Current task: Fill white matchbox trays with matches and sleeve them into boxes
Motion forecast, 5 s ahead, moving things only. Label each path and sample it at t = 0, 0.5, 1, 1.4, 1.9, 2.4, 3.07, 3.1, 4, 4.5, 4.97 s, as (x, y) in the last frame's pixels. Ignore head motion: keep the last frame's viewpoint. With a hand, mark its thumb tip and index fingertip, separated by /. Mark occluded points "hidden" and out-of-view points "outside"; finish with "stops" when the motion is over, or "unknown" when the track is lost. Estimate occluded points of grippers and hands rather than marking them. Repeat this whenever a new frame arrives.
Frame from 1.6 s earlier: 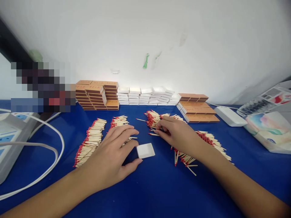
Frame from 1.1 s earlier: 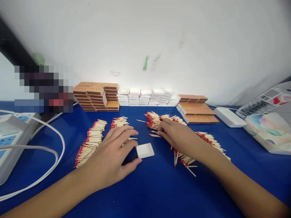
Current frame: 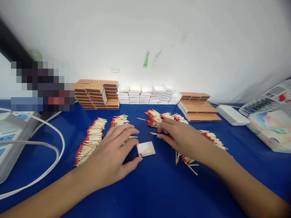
red-tipped match: (155, 134) (155, 134) (155, 135) (146, 145) (145, 151) (146, 152) hidden hidden hidden hidden hidden
red-tipped match: hidden hidden hidden hidden hidden hidden (156, 134) (156, 135) (155, 137) (149, 142) (145, 149)
right hand: (160, 133)/(161, 135) (162, 133)/(165, 139) (160, 132)/(161, 136) (153, 140)/(154, 144) (150, 148)/(152, 152) (158, 129)/(156, 131) (162, 133)/(163, 136) (161, 134)/(163, 138) (161, 137)/(164, 141) (155, 142)/(157, 145) (158, 133)/(159, 132)

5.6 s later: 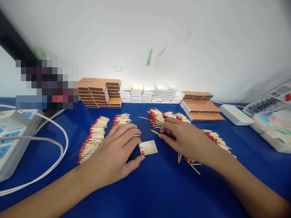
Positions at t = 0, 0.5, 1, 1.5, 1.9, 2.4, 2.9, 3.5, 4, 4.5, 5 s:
red-tipped match: hidden hidden hidden hidden (156, 129) (155, 133) (155, 133) (155, 133) (155, 134) stops
right hand: (161, 133)/(164, 136) (163, 131)/(163, 135) (159, 131)/(160, 134) (160, 132)/(158, 132) (162, 128)/(163, 132) (162, 132)/(161, 135) (160, 131)/(161, 132) (159, 131)/(160, 135) (159, 132)/(161, 136) stops

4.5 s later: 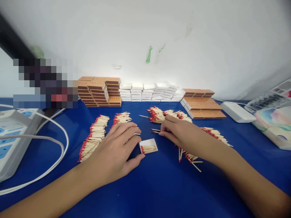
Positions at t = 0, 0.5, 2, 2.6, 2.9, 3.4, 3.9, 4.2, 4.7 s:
red-tipped match: hidden hidden (156, 130) (156, 130) (156, 130) (155, 131) (148, 144) hidden hidden
right hand: (161, 131)/(164, 135) (160, 132)/(162, 136) (163, 125)/(161, 129) (162, 126)/(164, 130) (161, 125)/(162, 130) (158, 130)/(162, 134) (155, 140)/(158, 144) (161, 130)/(162, 131) (165, 127)/(167, 132)

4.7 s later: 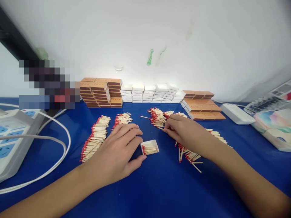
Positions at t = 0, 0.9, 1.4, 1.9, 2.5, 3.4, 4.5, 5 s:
right hand: (166, 128)/(168, 132) (162, 130)/(162, 132) (163, 127)/(160, 129) (160, 128)/(160, 131) (160, 131)/(159, 134) (163, 129)/(163, 131) (159, 132)/(157, 133) (162, 126)/(159, 126)

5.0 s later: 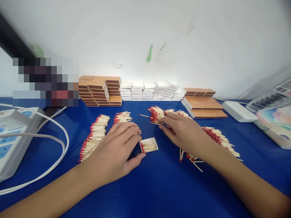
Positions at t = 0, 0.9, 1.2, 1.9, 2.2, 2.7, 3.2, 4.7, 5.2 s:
red-tipped match: (155, 124) (155, 125) (154, 126) (153, 127) (153, 127) (153, 128) (146, 144) hidden hidden
right hand: (163, 125)/(159, 125) (162, 126)/(160, 128) (159, 127)/(160, 129) (156, 127)/(159, 129) (156, 127)/(155, 126) (156, 127)/(158, 129) (151, 141)/(152, 143) (161, 127)/(161, 130) (159, 128)/(159, 130)

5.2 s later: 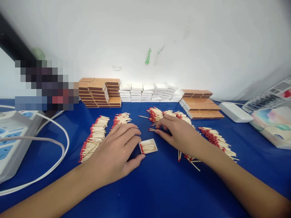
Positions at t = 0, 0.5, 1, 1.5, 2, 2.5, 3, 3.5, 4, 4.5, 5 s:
red-tipped match: (152, 130) (147, 143) hidden hidden hidden hidden hidden hidden hidden hidden hidden
red-tipped match: hidden hidden (155, 125) (155, 126) (157, 128) (155, 128) (153, 134) hidden hidden hidden hidden
red-tipped match: hidden hidden hidden hidden hidden hidden (154, 129) (156, 130) (151, 142) hidden hidden
right hand: (157, 129)/(158, 130) (154, 138)/(155, 142) (162, 125)/(164, 128) (159, 125)/(161, 128) (162, 124)/(167, 129) (160, 128)/(165, 131) (156, 133)/(160, 137) (159, 129)/(162, 131) (155, 137)/(158, 142) (158, 129)/(157, 130) (160, 126)/(157, 127)

